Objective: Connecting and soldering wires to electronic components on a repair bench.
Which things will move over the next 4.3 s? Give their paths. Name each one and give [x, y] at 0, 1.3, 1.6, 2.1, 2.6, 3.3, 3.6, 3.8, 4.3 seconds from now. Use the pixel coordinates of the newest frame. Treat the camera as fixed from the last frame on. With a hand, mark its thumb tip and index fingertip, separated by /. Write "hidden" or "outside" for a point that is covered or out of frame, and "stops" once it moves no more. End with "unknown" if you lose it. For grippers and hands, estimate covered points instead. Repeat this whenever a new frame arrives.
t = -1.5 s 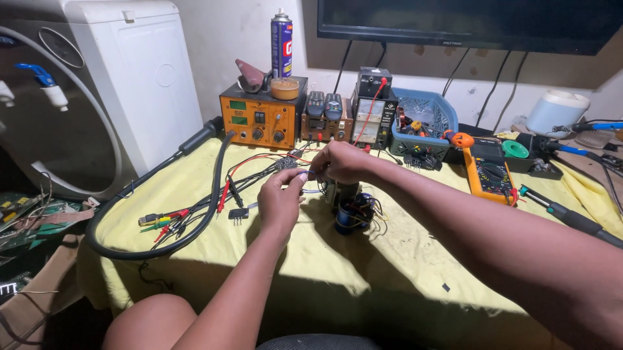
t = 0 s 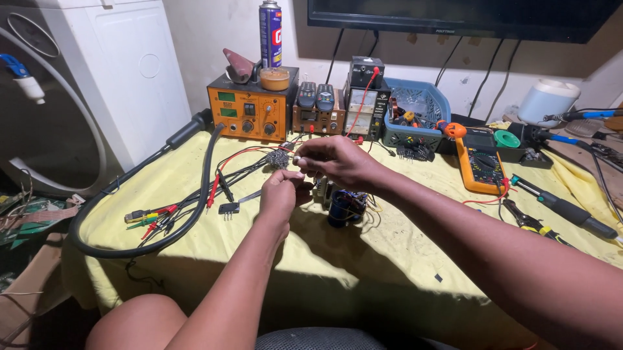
left hand: [301, 176]/[304, 175] [295, 179]/[299, 178] [299, 183]/[301, 182] [304, 182]/[306, 170] [296, 177]/[303, 172] [295, 187]/[304, 176] [297, 185]/[299, 179] [303, 191]/[303, 184] [301, 191]/[303, 188]
right hand: [301, 161]/[295, 163] [303, 157]/[300, 154] [306, 159]/[304, 155] [306, 153]/[304, 150] [311, 152]/[308, 149] [318, 167]/[307, 160] [314, 177]/[314, 177] [316, 174]/[312, 175] [318, 176]/[309, 182]

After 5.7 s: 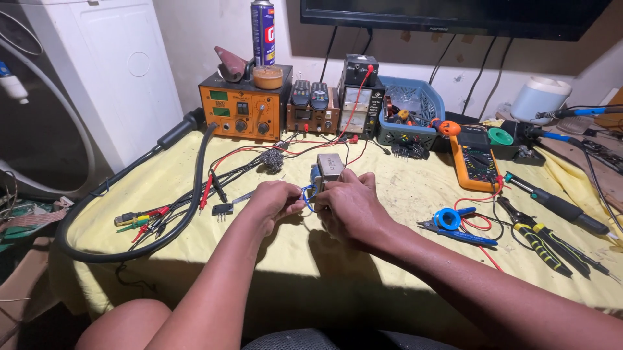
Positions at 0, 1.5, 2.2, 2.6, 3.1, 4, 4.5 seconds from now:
blue transformer wires: [308, 196] [300, 205] [292, 199] [290, 201] [293, 205] [297, 204] [302, 197]
right hand: [324, 215]/[328, 219] [303, 231]/[296, 222] [296, 220]/[292, 216] [294, 214]/[297, 205] [305, 215]/[300, 200] [299, 215]/[298, 213] [303, 209]/[303, 203]

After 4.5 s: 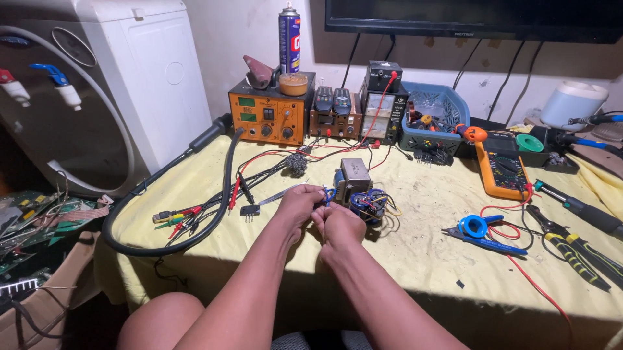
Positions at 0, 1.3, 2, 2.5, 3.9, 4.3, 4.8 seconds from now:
blue transformer wires: [326, 199] [333, 186] [327, 194] [323, 192] [326, 191] stops
right hand: [327, 212]/[327, 205] [334, 152]/[334, 152] [344, 187]/[343, 185] [335, 202]/[335, 202] [328, 195]/[328, 188] [330, 197]/[330, 187] [328, 194]/[338, 189]

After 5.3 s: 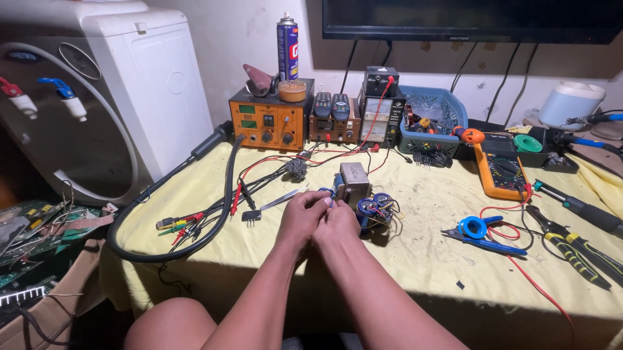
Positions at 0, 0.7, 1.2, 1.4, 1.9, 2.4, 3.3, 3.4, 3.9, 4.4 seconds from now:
left hand: [329, 201]/[330, 194] [329, 199]/[331, 196] [333, 200]/[333, 198] [334, 200]/[335, 199] [333, 198]/[327, 189] [330, 197]/[328, 187] [322, 196]/[317, 190] [322, 197]/[318, 190] [327, 198]/[322, 186] [332, 193]/[325, 184]
right hand: [341, 203]/[341, 198] [342, 182]/[332, 175] [343, 181]/[342, 179] [341, 176]/[344, 175] [343, 172]/[336, 175] [328, 184]/[324, 183] [332, 191]/[327, 189] [332, 190]/[326, 189] [328, 185]/[322, 186] [419, 188]/[415, 181]

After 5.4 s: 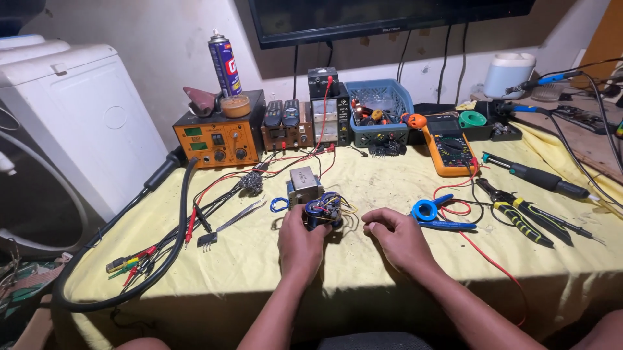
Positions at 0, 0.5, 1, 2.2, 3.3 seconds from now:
left hand: [325, 230]/[312, 212] [309, 227]/[297, 209] [306, 227]/[298, 208] [307, 230]/[299, 211] [311, 228]/[301, 212]

